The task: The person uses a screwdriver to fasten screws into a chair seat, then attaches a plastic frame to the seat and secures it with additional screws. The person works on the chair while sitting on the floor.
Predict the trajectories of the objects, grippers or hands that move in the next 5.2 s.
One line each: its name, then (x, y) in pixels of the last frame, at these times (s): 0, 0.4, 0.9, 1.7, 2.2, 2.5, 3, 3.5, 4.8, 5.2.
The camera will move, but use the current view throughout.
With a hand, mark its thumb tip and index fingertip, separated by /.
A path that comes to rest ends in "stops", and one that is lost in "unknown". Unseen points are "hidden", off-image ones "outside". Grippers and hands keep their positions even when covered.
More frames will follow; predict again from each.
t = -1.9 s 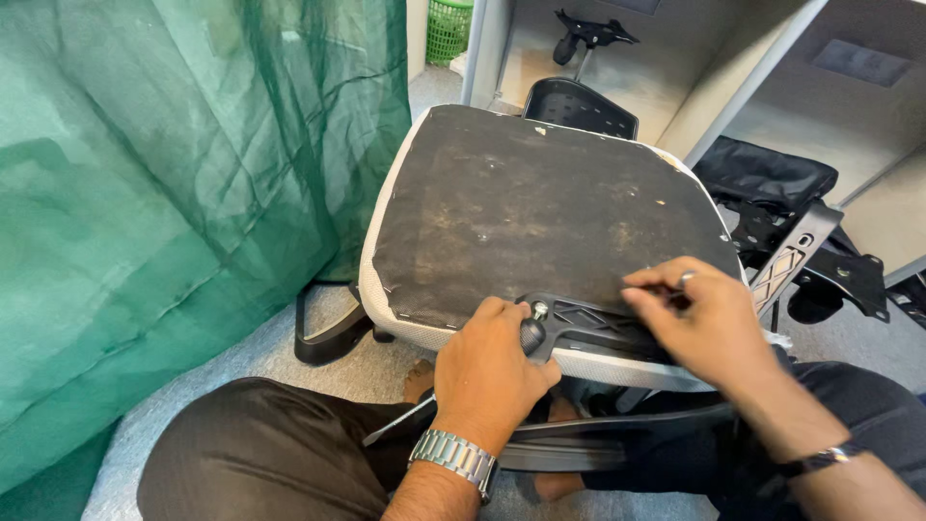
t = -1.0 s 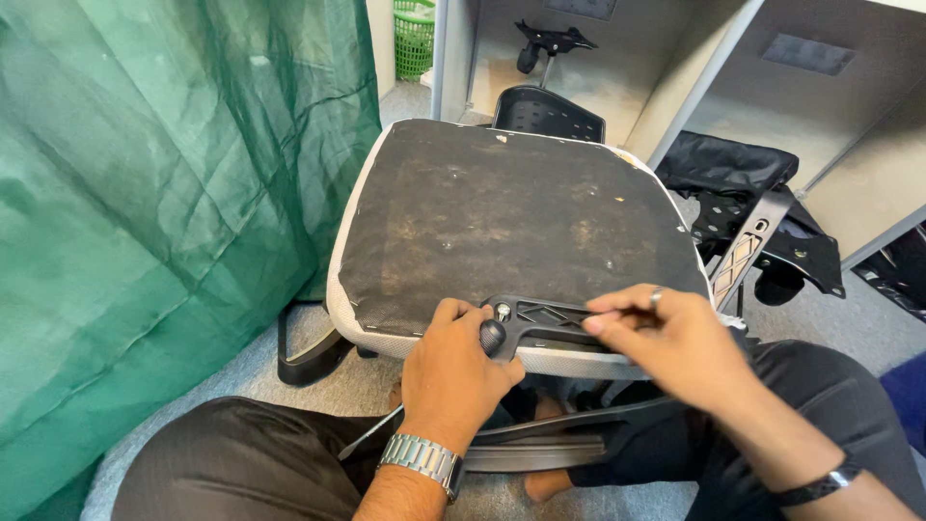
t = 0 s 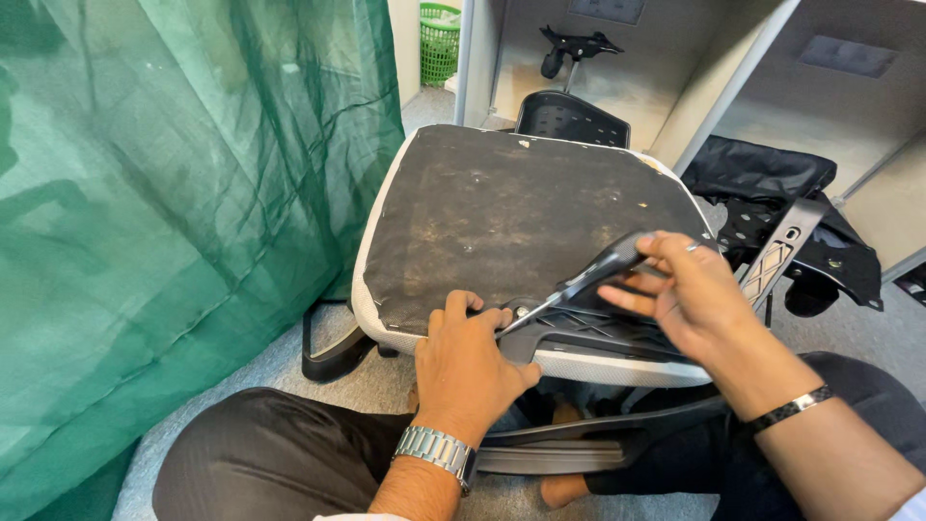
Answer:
black-handled screwdriver: (576, 287) (633, 232) (596, 235) (586, 237) (586, 241) (583, 243) (579, 245) (577, 244) (566, 235) (567, 237)
right hand: (644, 242)/(640, 244) (715, 173)/(718, 152) (653, 194)/(651, 143) (641, 204)/(631, 149) (641, 209)/(629, 156) (640, 212)/(625, 159) (636, 222)/(622, 172) (632, 218)/(619, 168) (601, 211)/(588, 153) (577, 210)/(594, 151)

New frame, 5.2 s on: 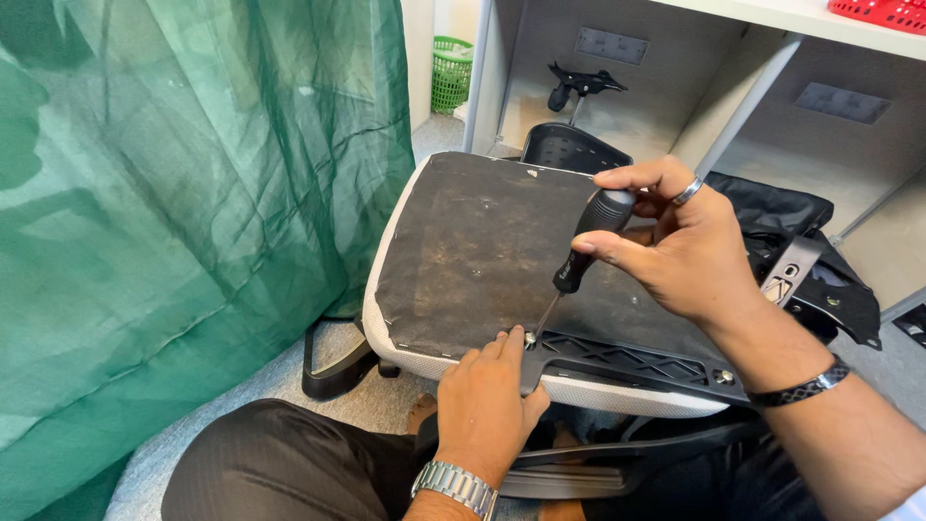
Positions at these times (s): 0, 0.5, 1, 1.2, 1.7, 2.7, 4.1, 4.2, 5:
left hand: (544, 390)/(513, 328) (543, 388)/(514, 336) (543, 388)/(514, 329) (544, 389)/(514, 331) (543, 390)/(519, 339) (545, 390)/(513, 350) (545, 389)/(517, 342) stops
right hand: (586, 241)/(602, 186) (576, 226)/(581, 178) (576, 207)/(576, 166) (577, 207)/(572, 168) (568, 215)/(570, 177) (576, 223)/(563, 166) (556, 233)/(596, 179) (565, 228)/(581, 173) (568, 209)/(569, 174)

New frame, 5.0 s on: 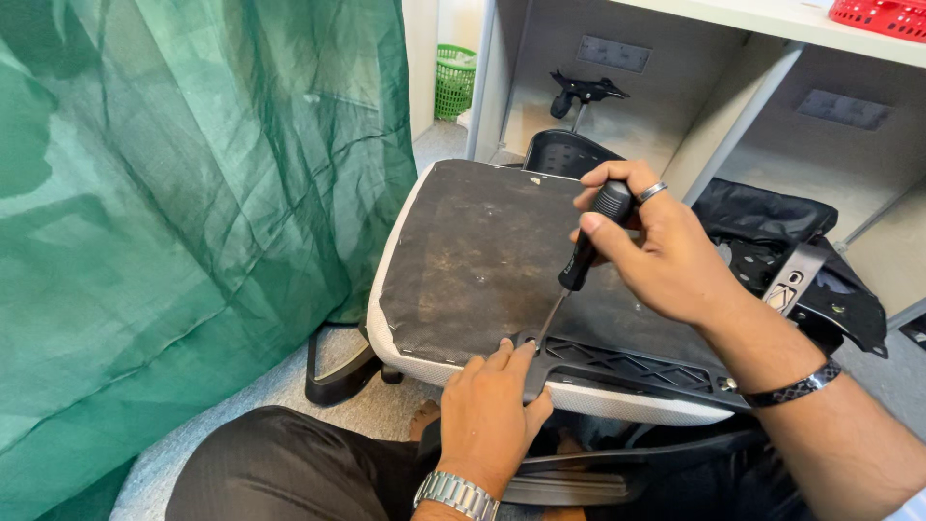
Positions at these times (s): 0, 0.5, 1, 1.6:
right hand: (573, 215)/(574, 181) (580, 235)/(572, 178) (560, 252)/(578, 186) (568, 239)/(594, 193)

